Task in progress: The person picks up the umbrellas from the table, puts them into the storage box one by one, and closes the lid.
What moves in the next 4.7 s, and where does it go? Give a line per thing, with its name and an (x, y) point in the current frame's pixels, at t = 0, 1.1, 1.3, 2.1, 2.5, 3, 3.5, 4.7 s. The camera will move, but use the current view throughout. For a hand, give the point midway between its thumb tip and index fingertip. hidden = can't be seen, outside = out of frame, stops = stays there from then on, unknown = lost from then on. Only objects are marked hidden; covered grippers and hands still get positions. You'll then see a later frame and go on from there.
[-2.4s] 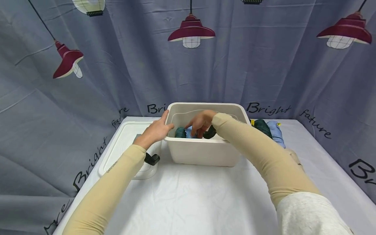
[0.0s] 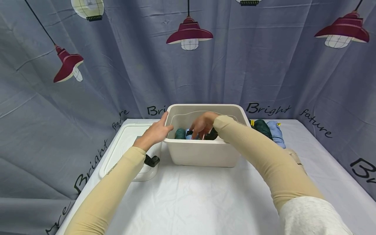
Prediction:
right hand: (196, 135) (201, 129) (203, 126) (222, 120) (234, 118) (251, 119) (265, 125) (283, 145)

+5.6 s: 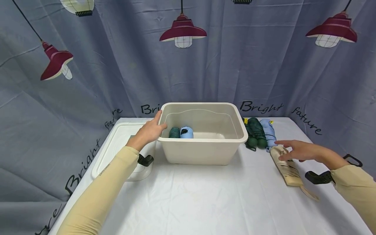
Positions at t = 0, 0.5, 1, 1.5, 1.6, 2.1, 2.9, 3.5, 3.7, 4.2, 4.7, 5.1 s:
beige folded umbrella: (286, 166) (286, 166) (286, 166) (286, 166) (286, 166) (289, 164) (283, 148) (270, 134) (266, 130) (252, 122) (237, 116) (227, 115)
right hand: (282, 151) (284, 155) (283, 157) (284, 156) (284, 156) (287, 155) (281, 139) (269, 125) (265, 120) (252, 112) (236, 107) (224, 106)

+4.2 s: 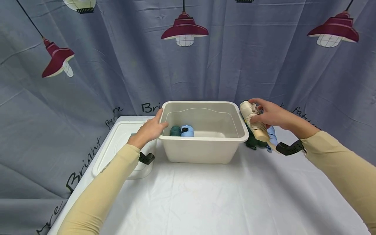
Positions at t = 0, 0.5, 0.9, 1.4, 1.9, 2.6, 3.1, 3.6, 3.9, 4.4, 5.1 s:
beige folded umbrella: (254, 121) (238, 115) (228, 114) (220, 116) (214, 119) (207, 125) (203, 130) (201, 131) stops
right hand: (253, 111) (237, 106) (225, 105) (217, 109) (210, 113) (205, 122) (203, 128) (202, 132) stops

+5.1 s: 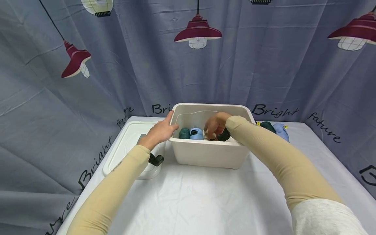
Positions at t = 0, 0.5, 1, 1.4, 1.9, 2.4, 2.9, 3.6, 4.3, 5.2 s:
light blue folded umbrella: (281, 132) (281, 132) (281, 132) (281, 132) (281, 132) (281, 132) (281, 132) (281, 132) (281, 132) (285, 139)
right hand: (212, 136) (213, 132) (216, 125) (224, 119) (236, 114) (252, 109) (266, 111) (278, 120) (285, 126) (285, 132)

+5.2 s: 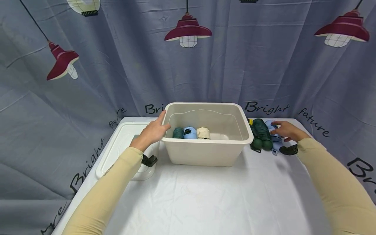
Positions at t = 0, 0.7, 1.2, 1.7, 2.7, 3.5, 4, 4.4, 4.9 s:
light blue folded umbrella: (275, 136) (275, 137) (275, 137) (277, 137) (279, 132) (268, 127) (262, 127) (255, 125) (243, 125)
right hand: (276, 128) (276, 130) (277, 129) (280, 130) (283, 122) (274, 115) (269, 111) (265, 110) (257, 109)

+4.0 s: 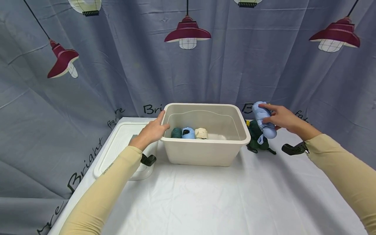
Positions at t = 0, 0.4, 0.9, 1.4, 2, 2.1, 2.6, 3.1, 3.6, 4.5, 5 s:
light blue folded umbrella: (264, 120) (261, 118) (254, 117) (246, 116) (235, 118) (234, 119) (224, 122) (220, 127) (216, 132) (214, 135) (213, 135)
right hand: (265, 113) (262, 111) (255, 110) (244, 110) (232, 112) (230, 113) (221, 118) (216, 124) (214, 129) (215, 136) (214, 135)

